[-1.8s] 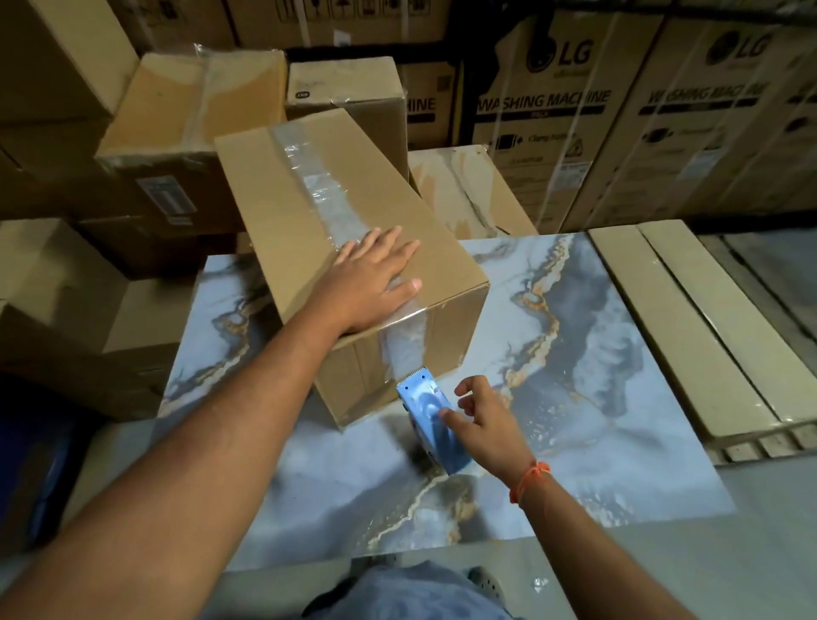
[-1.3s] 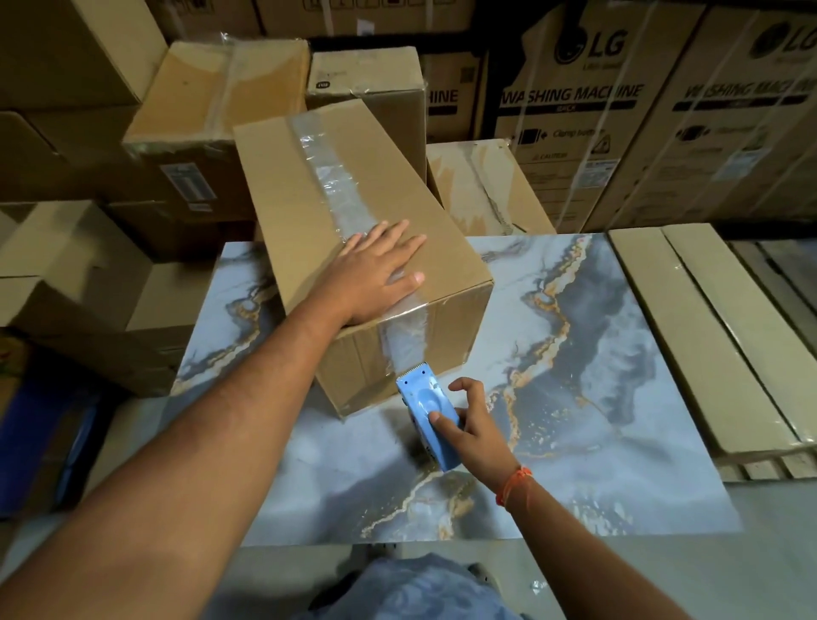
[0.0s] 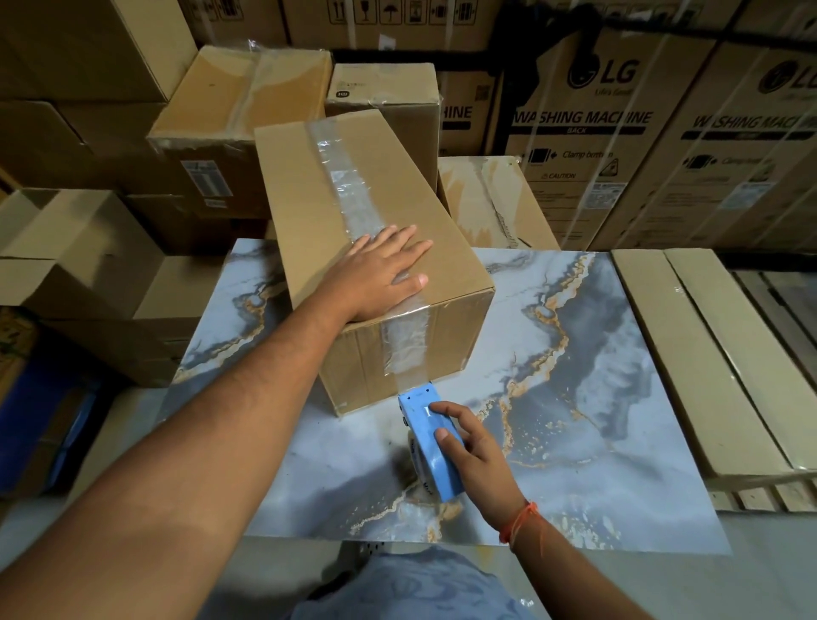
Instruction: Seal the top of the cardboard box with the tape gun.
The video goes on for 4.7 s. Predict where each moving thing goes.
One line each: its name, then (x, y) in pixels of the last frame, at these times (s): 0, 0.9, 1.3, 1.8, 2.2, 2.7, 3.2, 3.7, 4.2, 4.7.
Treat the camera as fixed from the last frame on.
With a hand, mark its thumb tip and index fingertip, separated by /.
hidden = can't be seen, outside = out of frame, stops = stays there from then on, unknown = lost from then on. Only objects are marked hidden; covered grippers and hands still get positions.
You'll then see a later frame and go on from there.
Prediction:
blue tape gun with clear tape roll: (430, 442) (437, 452) (507, 414) (532, 412) (530, 422) stops
left hand: (421, 273)/(428, 237) (422, 273)/(427, 236) (422, 274)/(427, 237) (421, 272)/(428, 236) (422, 272)/(428, 235) (411, 270)/(425, 235) (411, 270)/(425, 236) (410, 272)/(424, 238) (407, 290)/(425, 254) (406, 275)/(420, 235)
right hand: (438, 430)/(433, 409) (446, 429)/(436, 418) (489, 434)/(484, 396) (517, 440)/(505, 394) (459, 417)/(477, 384) (342, 360)/(399, 324) (342, 357)/(399, 338) (365, 355)/(416, 339) (380, 364)/(426, 349) (388, 378)/(432, 346)

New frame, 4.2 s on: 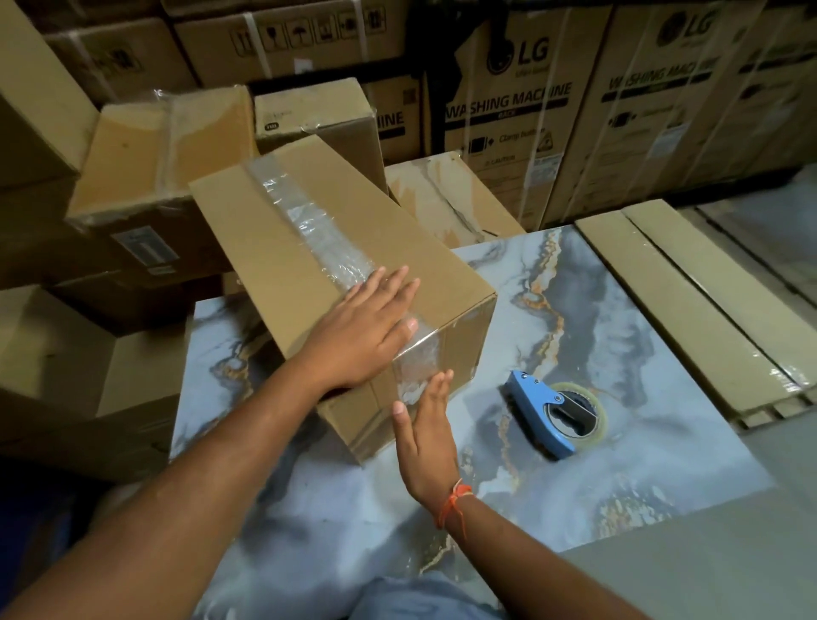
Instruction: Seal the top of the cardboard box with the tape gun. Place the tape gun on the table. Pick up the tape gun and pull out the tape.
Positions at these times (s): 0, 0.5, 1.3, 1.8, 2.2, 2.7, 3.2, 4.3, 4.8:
blue tape gun with clear tape roll: (557, 414) (557, 414) (550, 400) (555, 388) (540, 378) (519, 390) (520, 397) (532, 397) (550, 390)
left hand: (412, 320)/(415, 276) (404, 303)/(405, 257) (496, 406)/(498, 378) (526, 404)/(525, 397) (543, 376)/(515, 375) (534, 386)/(489, 360) (532, 408)/(497, 367) (558, 413)/(519, 368) (596, 395)/(532, 360)
right hand: (397, 401)/(438, 371) (409, 414)/(444, 367) (556, 445)/(527, 406) (579, 429)/(554, 404) (562, 425)/(557, 408) (564, 426)/(552, 402) (554, 353)/(548, 353) (558, 365)/(554, 380) (574, 358)/(591, 384)

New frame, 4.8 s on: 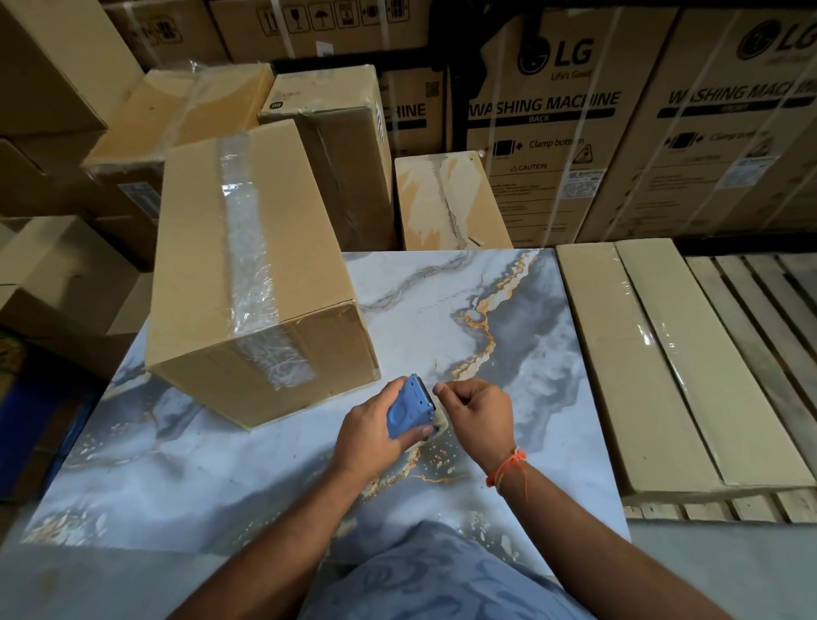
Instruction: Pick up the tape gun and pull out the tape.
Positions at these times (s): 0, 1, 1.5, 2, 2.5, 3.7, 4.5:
blue tape gun with clear tape roll: (414, 409) (410, 388) (402, 401) (449, 400) (477, 398) (490, 408) (506, 413)
left hand: (439, 425)/(407, 376) (433, 408)/(408, 349) (414, 420)/(400, 364) (453, 419)/(450, 368) (472, 417)/(469, 379) (508, 387)/(502, 395) (512, 390)/(534, 388)
right hand: (440, 384)/(450, 414) (456, 360)/(458, 387) (506, 330)/(500, 346) (534, 338)/(527, 351) (553, 349)/(557, 376) (547, 370)/(544, 381) (547, 404)/(542, 394)

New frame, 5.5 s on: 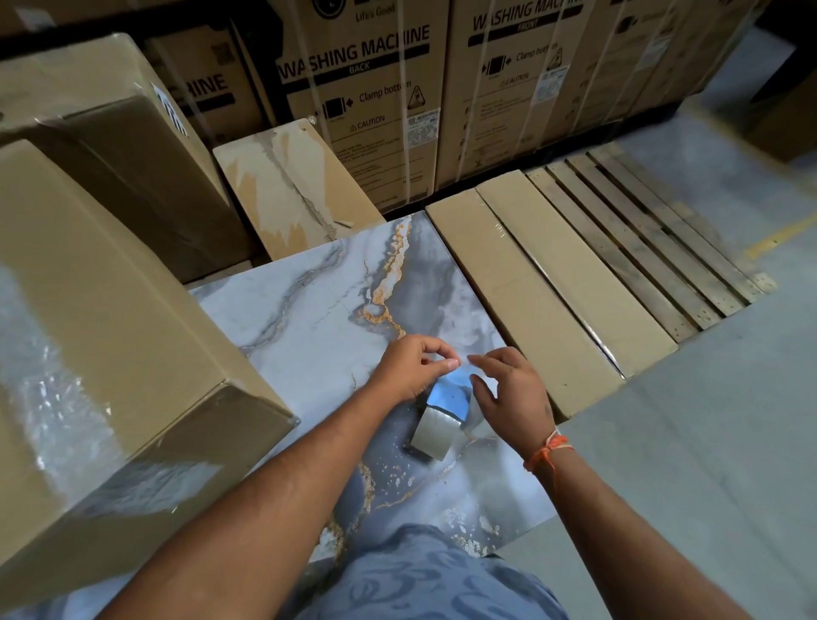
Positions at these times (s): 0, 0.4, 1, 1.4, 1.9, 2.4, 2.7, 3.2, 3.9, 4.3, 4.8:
blue tape gun with clear tape roll: (443, 410) (443, 410) (443, 410) (443, 410) (443, 410) (443, 410) (441, 412) (441, 413) (439, 414) (413, 402) (395, 411)
left hand: (455, 361)/(454, 360) (454, 353)/(452, 357) (452, 357)/(448, 365) (452, 356)/(443, 364) (449, 358)/(439, 369) (445, 372)/(434, 371) (443, 383)/(434, 383) (437, 383)/(453, 374) (440, 389)/(453, 386) (408, 388)/(420, 384) (388, 408)/(398, 398)
right hand: (475, 376)/(475, 354) (470, 368)/(469, 370) (473, 375)/(476, 378) (470, 379)/(486, 373) (473, 384)/(486, 378) (470, 394)/(475, 382) (471, 385)/(464, 384) (472, 390)/(460, 388) (469, 401)/(457, 396) (458, 411)/(448, 393) (413, 414)/(406, 404)

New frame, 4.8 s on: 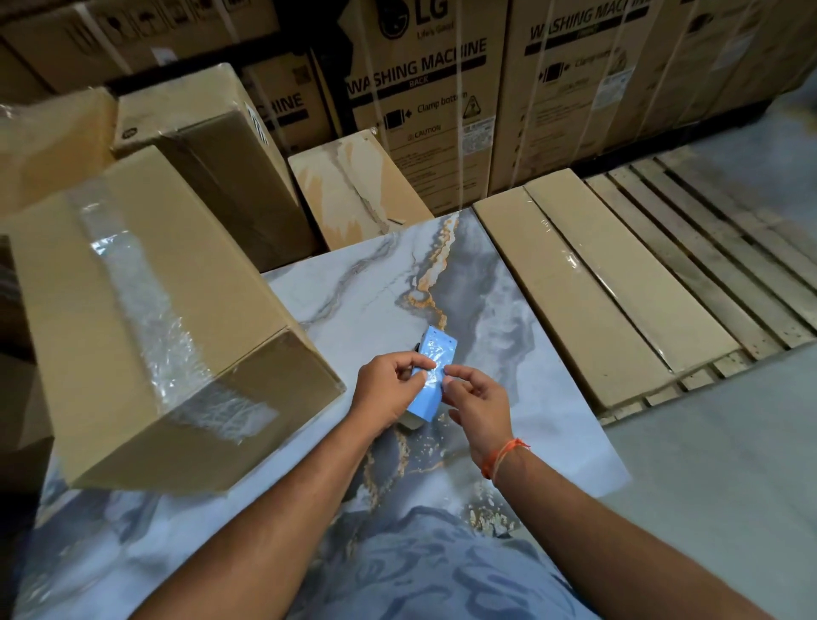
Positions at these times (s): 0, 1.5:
left hand: (424, 375)/(433, 366) (434, 404)/(448, 391)
right hand: (446, 383)/(441, 373) (477, 404)/(472, 379)

